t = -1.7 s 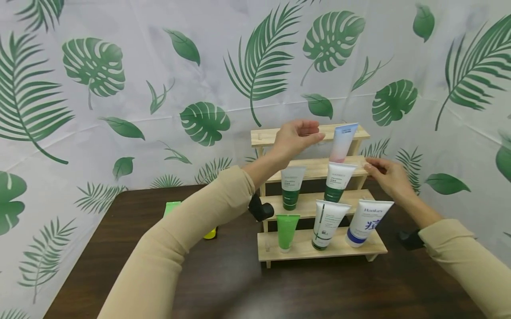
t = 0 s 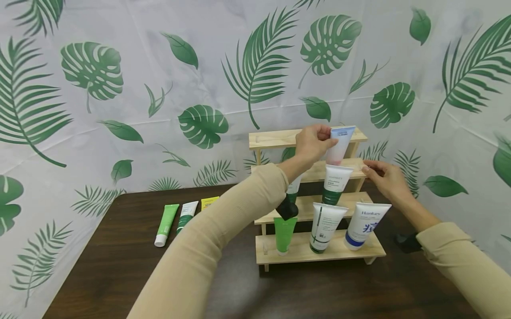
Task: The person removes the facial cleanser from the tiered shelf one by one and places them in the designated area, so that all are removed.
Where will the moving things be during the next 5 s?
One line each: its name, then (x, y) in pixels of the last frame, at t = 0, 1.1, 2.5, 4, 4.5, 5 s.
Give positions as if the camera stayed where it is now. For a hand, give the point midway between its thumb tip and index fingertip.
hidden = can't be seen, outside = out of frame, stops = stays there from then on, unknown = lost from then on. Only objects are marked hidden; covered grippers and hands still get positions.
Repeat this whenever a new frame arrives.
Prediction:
blue and pink cleanser tube: (339, 145) (284, 140) (178, 181) (147, 218) stops
left hand: (337, 138) (279, 128) (174, 168) (147, 202) (147, 205) (146, 207)

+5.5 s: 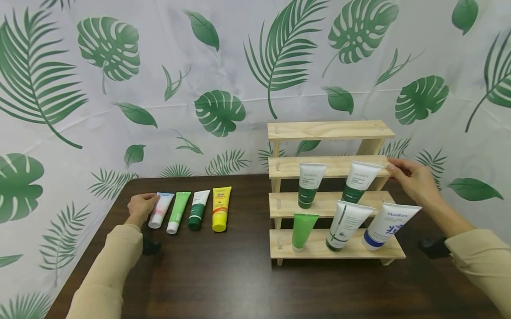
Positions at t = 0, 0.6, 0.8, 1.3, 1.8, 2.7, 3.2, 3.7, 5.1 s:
white and dark green cleanser tube: (310, 184) (310, 184) (310, 184) (310, 184) (310, 184) (310, 184) (310, 184) (310, 184) (291, 179)
left hand: (158, 197) (158, 198) (157, 199) (155, 199) (161, 185) (245, 171) (284, 177) (303, 177) (291, 171)

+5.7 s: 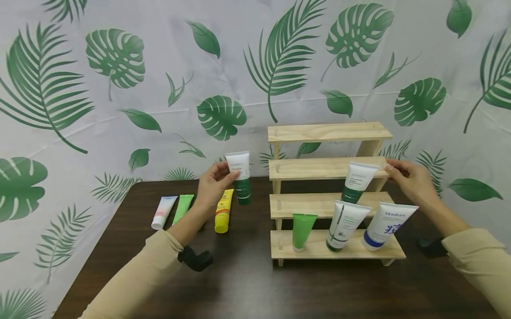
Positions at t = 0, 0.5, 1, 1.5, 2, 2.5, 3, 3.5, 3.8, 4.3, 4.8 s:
white and dark green cleanser tube: (240, 177) (217, 182) (199, 186) (185, 189) (174, 193) (162, 196) (152, 198) (145, 202) (142, 205) (141, 209) (142, 211)
left hand: (238, 169) (216, 173) (197, 178) (185, 181) (173, 183) (163, 185) (152, 187) (144, 191) (142, 194) (142, 198) (142, 201)

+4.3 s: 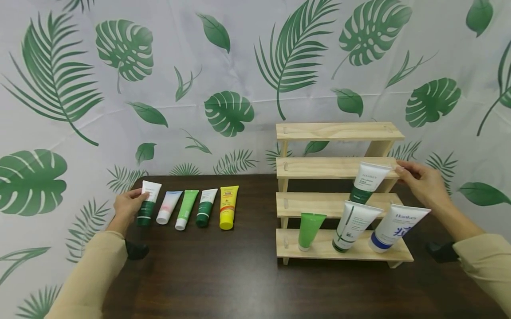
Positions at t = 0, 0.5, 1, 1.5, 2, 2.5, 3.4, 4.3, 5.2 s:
left hand: (148, 192) (148, 195) (148, 196) (148, 197) (147, 198) (145, 200) (185, 166) (314, 166) (359, 174)

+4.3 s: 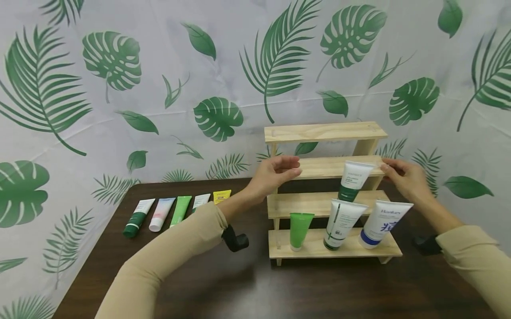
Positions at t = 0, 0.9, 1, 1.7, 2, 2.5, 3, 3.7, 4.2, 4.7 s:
white and dark green cleanser tube: (353, 182) (353, 182) (353, 182) (354, 183) (352, 183) (337, 177) (297, 164) (241, 193) (228, 244) (224, 262)
left hand: (301, 166) (345, 173) (346, 173) (351, 177) (350, 178) (334, 168) (295, 155) (239, 182) (228, 231) (224, 250)

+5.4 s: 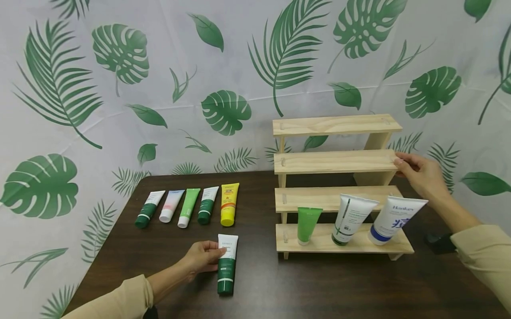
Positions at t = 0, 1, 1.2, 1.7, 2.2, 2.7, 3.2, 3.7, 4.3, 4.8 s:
light green cleanser tube: (307, 225) (307, 225) (307, 225) (307, 225) (307, 225) (307, 225) (307, 225) (307, 226) (307, 225) (292, 221)
left hand: (227, 250) (225, 249) (223, 249) (219, 234) (252, 218) (289, 218) (303, 216) (310, 218) (311, 218) (294, 211)

